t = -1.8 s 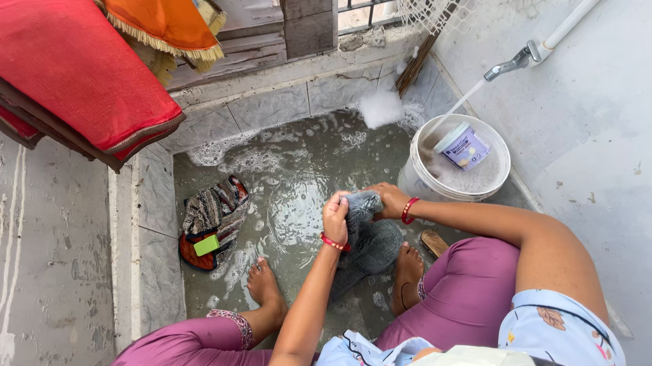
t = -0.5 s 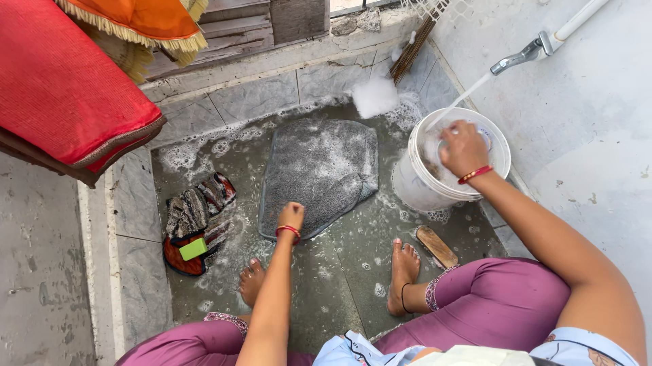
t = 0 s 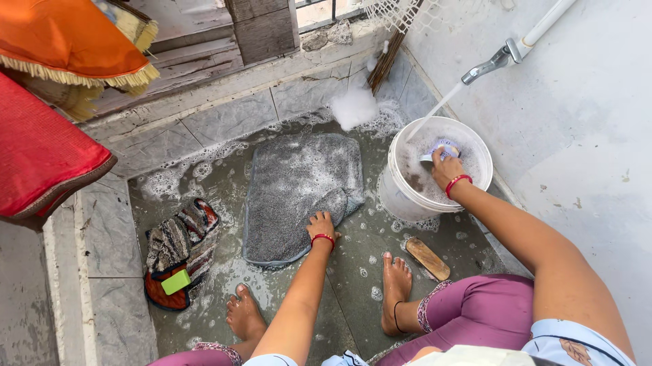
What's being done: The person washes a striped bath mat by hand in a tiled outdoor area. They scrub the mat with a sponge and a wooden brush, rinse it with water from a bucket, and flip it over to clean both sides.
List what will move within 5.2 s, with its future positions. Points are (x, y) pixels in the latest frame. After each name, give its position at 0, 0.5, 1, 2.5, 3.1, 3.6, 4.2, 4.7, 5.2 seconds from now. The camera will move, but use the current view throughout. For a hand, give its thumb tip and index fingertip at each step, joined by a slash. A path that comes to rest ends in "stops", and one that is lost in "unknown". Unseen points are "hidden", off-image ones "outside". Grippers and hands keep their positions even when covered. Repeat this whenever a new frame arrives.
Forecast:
grey bath mat: (303, 196) (310, 211) (304, 231) stops
small white and purple plastic tub: (442, 155) (437, 153) (365, 276) (429, 169) (413, 156) (366, 292) (327, 223) (350, 314) (369, 177)
left hand: (336, 231)/(325, 215) (354, 286)/(346, 275) (327, 291)/(299, 262) unknown
right hand: (433, 166)/(434, 150) (435, 176)/(451, 172) (380, 280)/(392, 259) (430, 187)/(431, 177) (413, 181)/(432, 168) (372, 294)/(384, 277) (340, 246)/(350, 220) (343, 297)/(362, 289) (378, 176)/(396, 163)

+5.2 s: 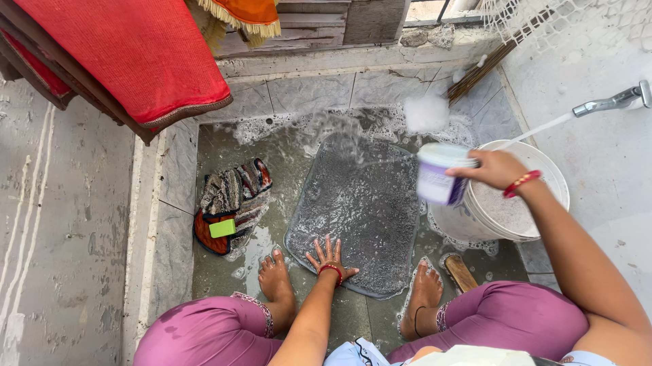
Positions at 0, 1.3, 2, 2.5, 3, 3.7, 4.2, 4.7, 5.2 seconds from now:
small white and purple plastic tub: (443, 174) (465, 186) (428, 212) (390, 283) (434, 150) (489, 174) (482, 190) (490, 155) (387, 216)
right hand: (452, 176)/(468, 170) (471, 217)/(488, 206) (428, 226)/(441, 223) (404, 270)/(406, 274) (439, 171)/(451, 167) (484, 195)/(507, 181) (478, 203)/(487, 194) (489, 185)/(509, 174) (395, 205)/(402, 210)

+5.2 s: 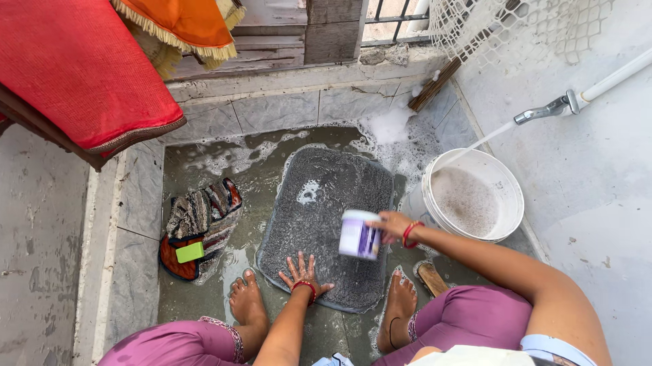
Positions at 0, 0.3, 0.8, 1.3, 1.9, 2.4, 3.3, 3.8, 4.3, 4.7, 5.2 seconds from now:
small white and purple plastic tub: (361, 235) (412, 142) (373, 233) (398, 190) (371, 252) (419, 152) (451, 203) (460, 164) (423, 121) (406, 128) (392, 156)
right hand: (368, 223)/(376, 227) (415, 146)/(432, 152) (389, 245)/(399, 235) (410, 184)/(420, 191) (382, 239)/(389, 246) (427, 146)/(448, 154) (457, 209)/(456, 206) (456, 188)/(479, 180) (419, 116)/(440, 118) (399, 133)/(417, 127) (397, 140)/(411, 158)

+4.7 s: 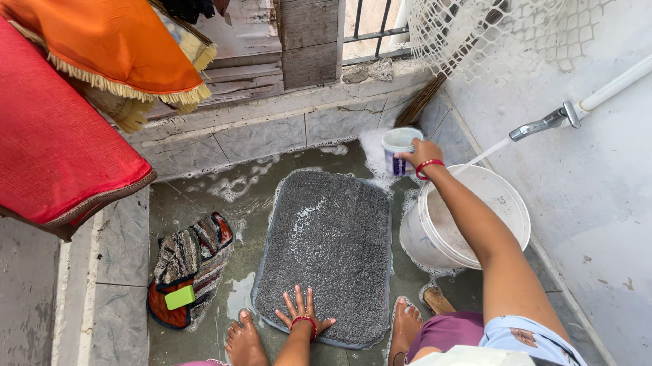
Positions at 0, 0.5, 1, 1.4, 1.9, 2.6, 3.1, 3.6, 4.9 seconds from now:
small white and purple plastic tub: (401, 151) (388, 189) (393, 205) outside outside (432, 299) (483, 243) outside (397, 265)
right hand: (395, 158)/(414, 149) (393, 167)/(410, 183) (400, 202)/(420, 194) (374, 340)/(387, 329) (377, 294)/(392, 303) (453, 228)/(454, 227) (488, 228)/(513, 217) (410, 347)/(416, 314) (402, 288)/(420, 280)

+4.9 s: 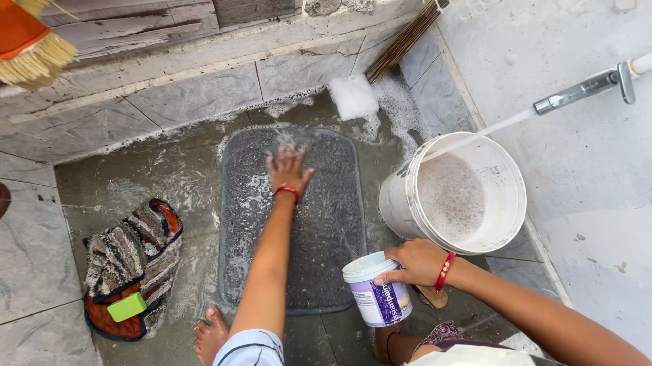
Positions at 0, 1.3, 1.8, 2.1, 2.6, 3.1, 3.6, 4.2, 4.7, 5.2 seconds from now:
grey bath mat: (293, 219) (261, 222) (272, 257) (330, 288) (361, 273) (434, 239) (558, 198) (443, 182) (440, 166) (437, 186)
small white and purple plastic tub: (378, 290) (475, 273) stops
left hand: (312, 169)/(302, 150) (280, 261)/(270, 249) (293, 252)/(280, 242) (346, 287)/(334, 272) (318, 251)/(328, 227) (345, 233)/(348, 219) (453, 199)/(452, 177) (364, 198)/(366, 196) (324, 257)/(288, 233) (327, 258)/(288, 233)
right hand: (378, 283)/(396, 266) (503, 277)/(492, 265) (361, 340)/(362, 257) (339, 314)/(354, 237) (385, 300)/(396, 245) (481, 284)/(537, 259) outside (480, 205)/(475, 184) (424, 206)/(423, 187) (449, 189)/(450, 178)

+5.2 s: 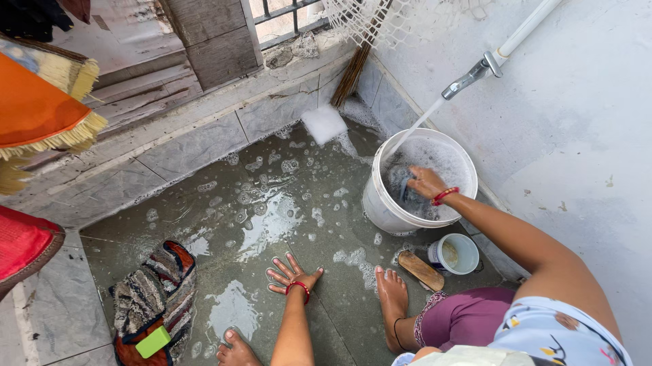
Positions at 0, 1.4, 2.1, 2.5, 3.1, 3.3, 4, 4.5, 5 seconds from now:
grey bath mat: (410, 188) (412, 172) (470, 142) (406, 170) (411, 181) (413, 185) (412, 184) hidden hidden
left hand: (324, 271)/(286, 254) (321, 273)/(284, 256) (321, 271)/(283, 255) (318, 272)/(281, 256) (316, 274)/(279, 257) (318, 275)/(282, 257) (319, 276)/(283, 258) (316, 278)/(279, 259) (247, 295)/(224, 285)
right hand: (413, 187)/(413, 179) (396, 191)/(393, 181) (522, 99)/(525, 103) (405, 199)/(406, 185) (391, 193)/(397, 191) (421, 159)/(422, 162) (417, 189)/(421, 171) (388, 208)/(392, 202) (365, 188)/(369, 180)

